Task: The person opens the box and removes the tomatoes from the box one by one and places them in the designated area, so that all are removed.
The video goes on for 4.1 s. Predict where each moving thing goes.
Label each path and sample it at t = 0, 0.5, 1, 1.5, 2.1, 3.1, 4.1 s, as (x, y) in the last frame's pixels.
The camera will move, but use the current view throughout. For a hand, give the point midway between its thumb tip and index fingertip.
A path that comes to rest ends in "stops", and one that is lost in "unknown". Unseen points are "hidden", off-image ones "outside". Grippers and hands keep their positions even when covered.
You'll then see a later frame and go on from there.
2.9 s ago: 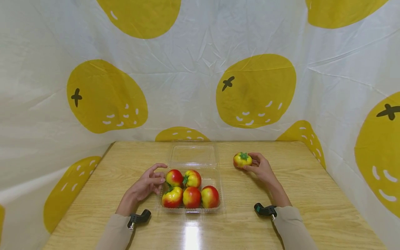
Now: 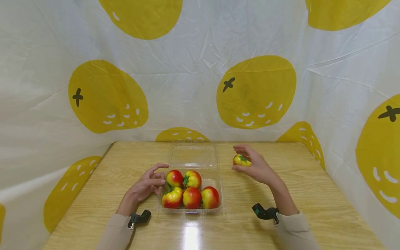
right hand: (238, 158) (222, 167) (211, 179) (208, 191) (207, 198) stops

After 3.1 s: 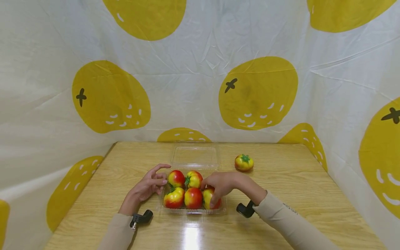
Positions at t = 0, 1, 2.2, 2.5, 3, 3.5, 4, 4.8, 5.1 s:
red and yellow tomato: (212, 198) (213, 198) (216, 191) (220, 188) (229, 182) (238, 173) (252, 161) (263, 156) (265, 155)
right hand: (210, 200) (212, 200) (217, 193) (221, 190) (229, 183) (242, 173) (257, 160) (269, 154) (270, 154)

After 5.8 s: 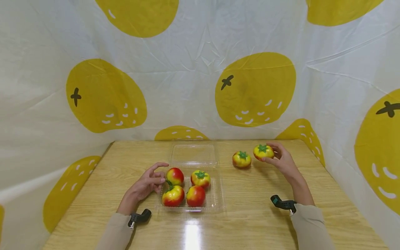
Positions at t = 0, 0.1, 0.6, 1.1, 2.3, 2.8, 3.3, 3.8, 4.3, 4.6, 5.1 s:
right hand: (269, 151) (269, 151) (269, 152) (268, 155) (267, 157) stops

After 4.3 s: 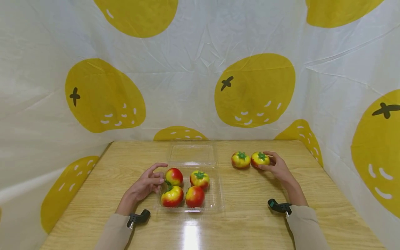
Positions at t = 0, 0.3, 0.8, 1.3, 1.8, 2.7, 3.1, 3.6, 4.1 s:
right hand: (266, 159) (266, 159) (266, 158) (266, 158) (269, 156) (266, 145) (254, 146) (238, 153) (216, 160)

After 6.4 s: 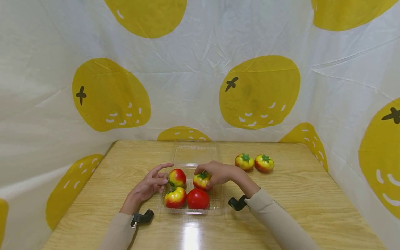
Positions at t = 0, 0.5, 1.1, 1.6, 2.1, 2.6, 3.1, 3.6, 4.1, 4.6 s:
red and yellow tomato: (202, 181) (203, 178) (205, 175) (210, 173) (220, 169) (228, 167) (237, 166) (245, 161) (252, 159) (257, 158)
right hand: (205, 183) (206, 181) (207, 177) (212, 174) (221, 170) (231, 166) (240, 167) (250, 162) (256, 160) (261, 158)

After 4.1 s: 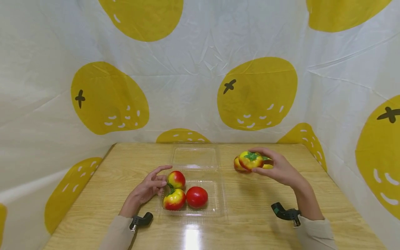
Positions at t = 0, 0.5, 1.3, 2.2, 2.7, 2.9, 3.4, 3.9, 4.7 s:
red and yellow tomato: (251, 160) (256, 159) (264, 156) (268, 156) (271, 156) (272, 156) (275, 156) (280, 156) (284, 159)
right hand: (255, 162) (260, 159) (268, 156) (272, 155) (275, 155) (276, 155) (279, 155) (285, 155) (289, 157)

